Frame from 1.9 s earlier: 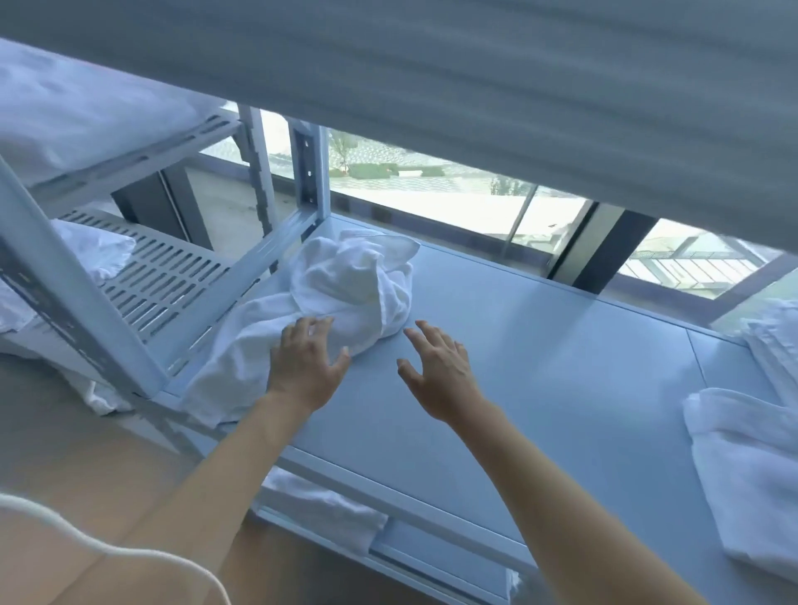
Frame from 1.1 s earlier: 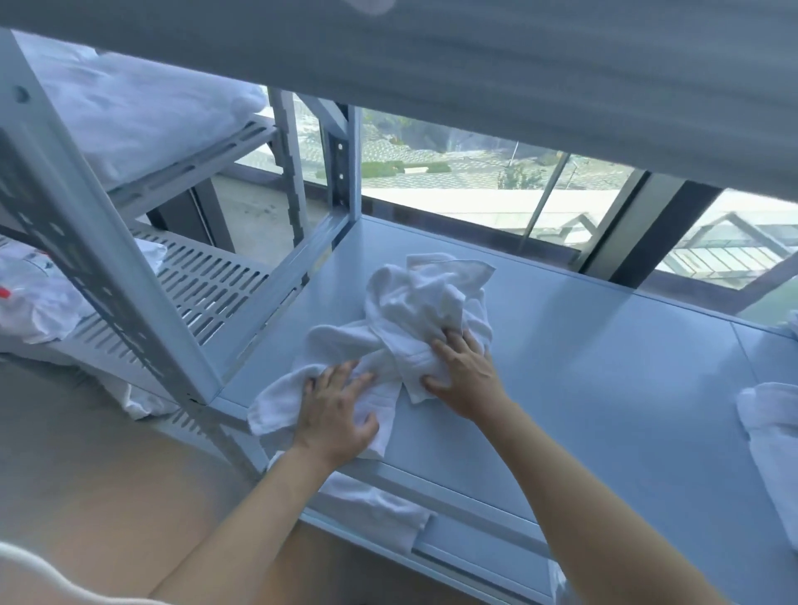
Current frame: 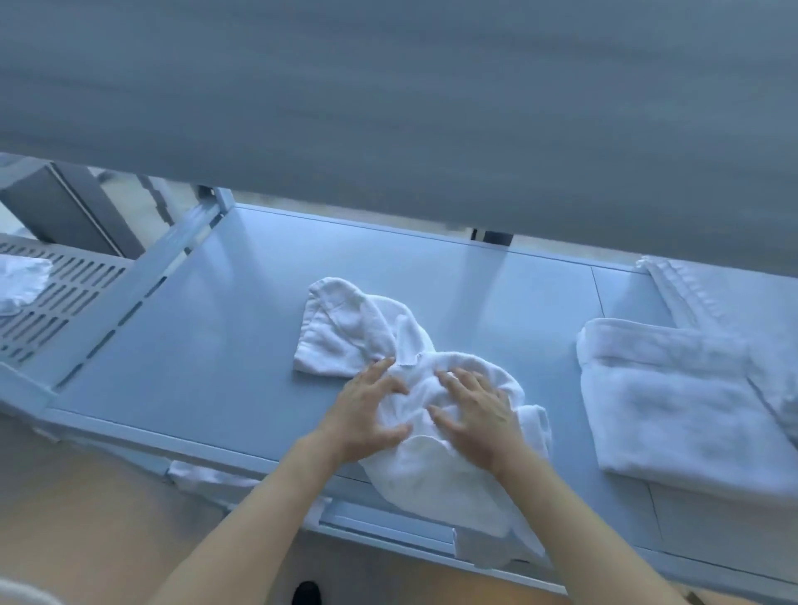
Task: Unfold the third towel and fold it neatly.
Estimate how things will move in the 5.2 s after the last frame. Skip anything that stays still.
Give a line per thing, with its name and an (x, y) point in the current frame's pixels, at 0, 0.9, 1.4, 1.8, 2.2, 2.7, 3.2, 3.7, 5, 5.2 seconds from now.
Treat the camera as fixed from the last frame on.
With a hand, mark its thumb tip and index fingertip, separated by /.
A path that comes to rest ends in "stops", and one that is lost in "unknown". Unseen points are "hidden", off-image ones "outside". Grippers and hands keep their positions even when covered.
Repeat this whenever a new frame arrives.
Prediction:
white hand towel: (418, 405) (386, 428) (399, 439) (402, 440) (404, 459) (362, 489) (372, 454) (365, 446) (380, 405) (381, 403)
left hand: (410, 424)/(407, 394) (348, 356)/(358, 341) (337, 356)/(351, 340) (338, 365)/(337, 332) (388, 452)/(375, 406) (314, 513)/(260, 485) (342, 376)/(330, 339) (344, 355)/(330, 323) (354, 342)/(350, 312) (352, 343)/(347, 313)
right hand: (432, 406)/(439, 374) (452, 376)/(440, 364) (461, 376)/(469, 349) (469, 378)/(481, 346) (422, 437)/(433, 395) (430, 502)/(444, 453) (450, 389)/(464, 357) (406, 445)/(421, 402) (420, 380)/(431, 346) (434, 438)/(446, 397)

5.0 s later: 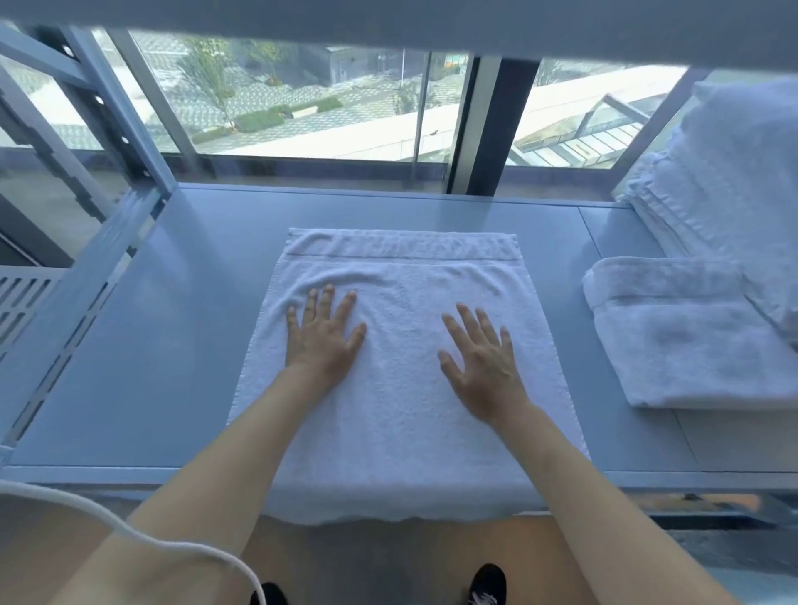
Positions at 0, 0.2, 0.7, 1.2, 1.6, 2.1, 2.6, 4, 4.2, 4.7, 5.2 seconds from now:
white hand towel: (405, 387) (407, 384) (405, 385) (403, 378) (401, 365) (406, 372) (416, 406) outside outside outside outside
left hand: (360, 324)/(347, 292) (359, 325)/(345, 293) (336, 436)/(325, 388) (343, 382)/(333, 342) (339, 386)/(332, 345) (355, 454)/(352, 402) (311, 473)/(308, 421) outside outside outside outside
right hand: (444, 353)/(448, 315) (468, 409)/(472, 365) (468, 404)/(472, 360) (465, 355)/(471, 319) (369, 420)/(373, 376) (375, 422)/(375, 378) (512, 463)/(505, 411) outside outside outside outside

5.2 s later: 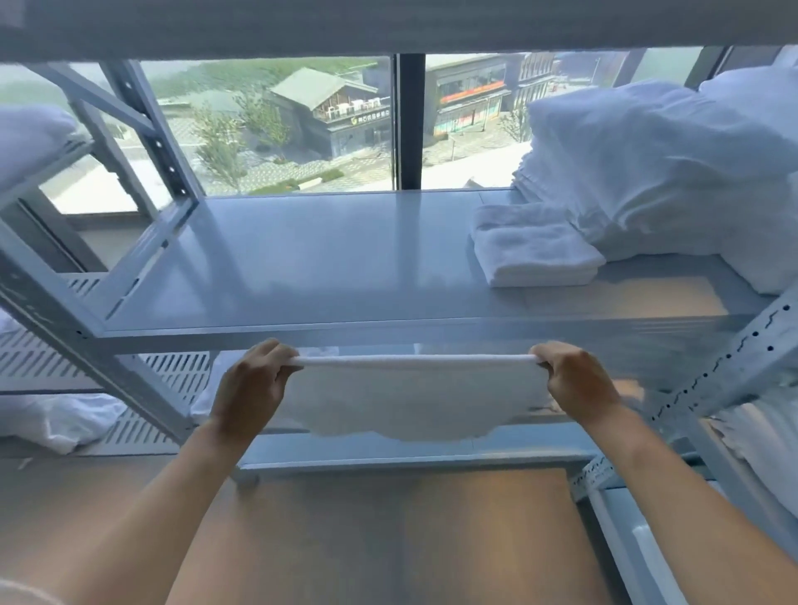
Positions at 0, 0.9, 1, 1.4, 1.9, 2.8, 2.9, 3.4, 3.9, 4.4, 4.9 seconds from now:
white hand towel: (414, 394) (346, 303) (341, 296) (339, 315) (339, 314) (361, 303) (362, 303) (352, 289) (355, 279) (358, 272) (354, 259)
left hand: (295, 366)/(292, 363) (243, 265)/(252, 260) (243, 260)/(255, 253) (233, 280)/(257, 264) (291, 301)/(286, 285) (313, 262)/(307, 246) (311, 262)/(307, 245) (365, 315)/(357, 291) (359, 308)/(358, 288) (358, 263)/(356, 248) (335, 318)/(339, 302)
right hand: (560, 369)/(544, 370) (456, 253)/(445, 252) (449, 249)/(439, 248) (442, 281)/(432, 274) (421, 283)/(408, 261) (399, 256)/(404, 239) (402, 256)/(407, 239) (409, 258)/(406, 247) (376, 303)/(379, 279) (379, 258)/(380, 241) (361, 316)/(362, 293)

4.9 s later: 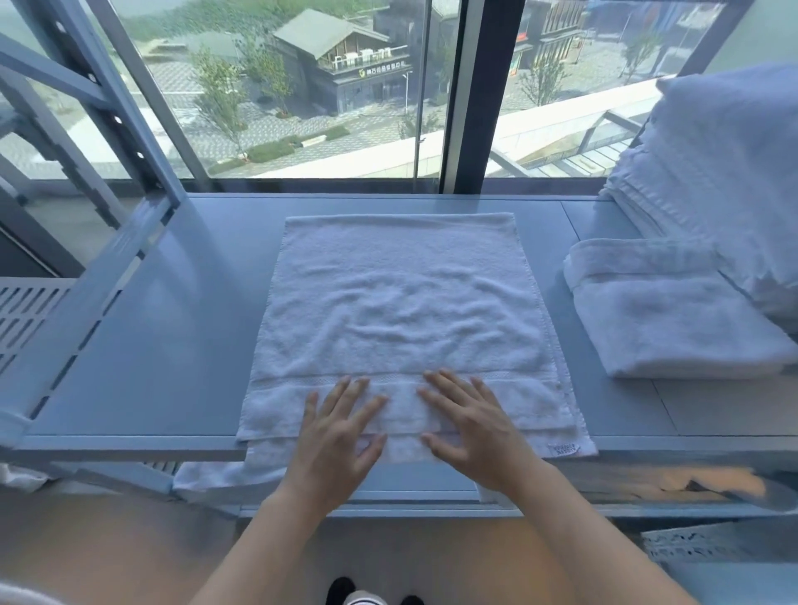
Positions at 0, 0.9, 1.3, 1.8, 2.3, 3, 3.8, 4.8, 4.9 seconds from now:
white hand towel: (409, 331) (397, 314) (399, 314) (406, 317) (410, 322) (410, 342) (406, 365) (408, 379) (405, 378)
left hand: (382, 433)/(384, 396) (313, 396)/(324, 372) (256, 345)/(278, 325) (274, 413)/(294, 396) (272, 427)/(293, 409) (245, 465)/(267, 470) (407, 399)/(400, 368) (382, 360)/(374, 326) (364, 355)/(358, 320)
right hand: (423, 433)/(420, 386) (531, 392)/(497, 362) (541, 337)/(527, 320) (560, 421)/(529, 392) (571, 430)/(541, 403) (599, 462)/(575, 461) (471, 427)/(476, 385) (452, 358)/(448, 322) (452, 357)/(447, 321)

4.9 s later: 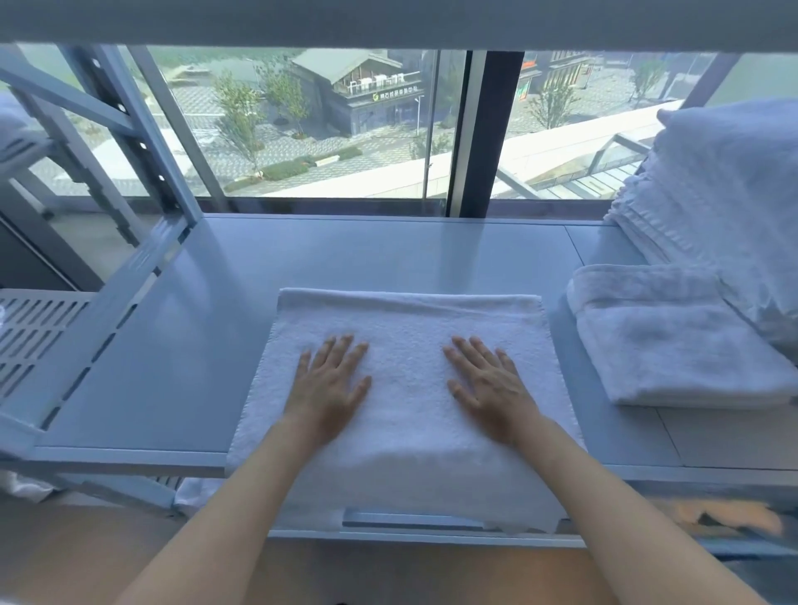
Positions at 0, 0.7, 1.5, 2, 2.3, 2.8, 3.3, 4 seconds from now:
white hand towel: (407, 399) (404, 401) (401, 424) (407, 415) (408, 414) (411, 418) (408, 427) outside
left hand: (367, 375)/(362, 341) (317, 313)/(300, 292) (349, 469)/(348, 418) (356, 450)/(356, 401) (358, 450)/(358, 402) (321, 471)/(316, 414) (274, 482)/(308, 436) outside
right hand: (454, 379)/(450, 343) (453, 380)/(448, 344) (455, 441)/(451, 395) (462, 421)/(456, 379) (444, 427)/(442, 384) (515, 475)/(514, 412) (521, 487)/(518, 424) outside

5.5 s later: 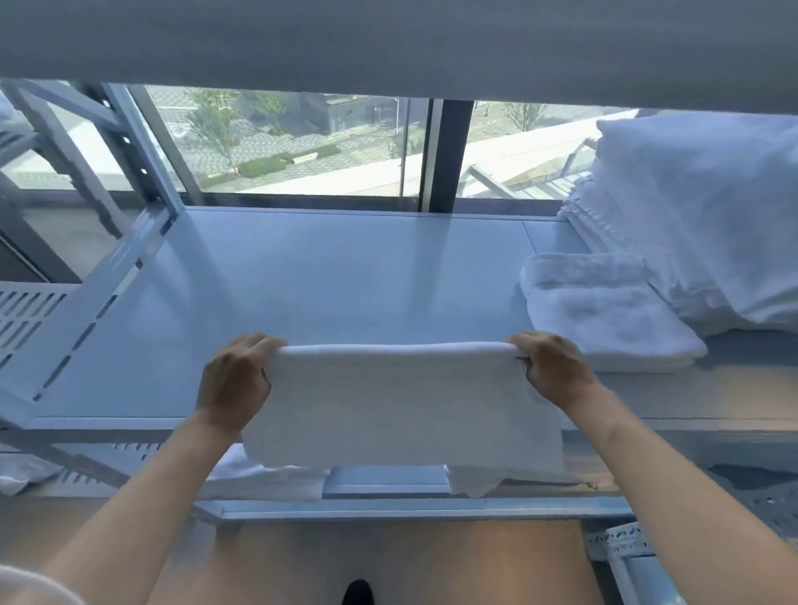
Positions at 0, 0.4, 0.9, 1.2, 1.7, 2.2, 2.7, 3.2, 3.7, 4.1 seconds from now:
white hand towel: (401, 405) (385, 352) (380, 360) (382, 360) (380, 353) (376, 355) (374, 353) (380, 359) (355, 372) (353, 391)
left hand: (249, 368)/(279, 350) (257, 318)/(281, 282) (360, 432)/(364, 379) (302, 415)/(321, 382) (252, 311)/(283, 297) (241, 382)/(276, 357) (275, 391)/(303, 377) (309, 327)/(314, 302) (300, 369)/(287, 342) (342, 373)/(340, 338)
right hand: (540, 361)/(522, 359) (500, 345)/(480, 317) (397, 433)/(404, 371) (471, 418)/(453, 382) (515, 332)/(498, 317) (528, 405)/(493, 370) (469, 409)/(450, 372) (459, 334)/(469, 309) (369, 358)/(408, 334) (365, 389)/(358, 342)

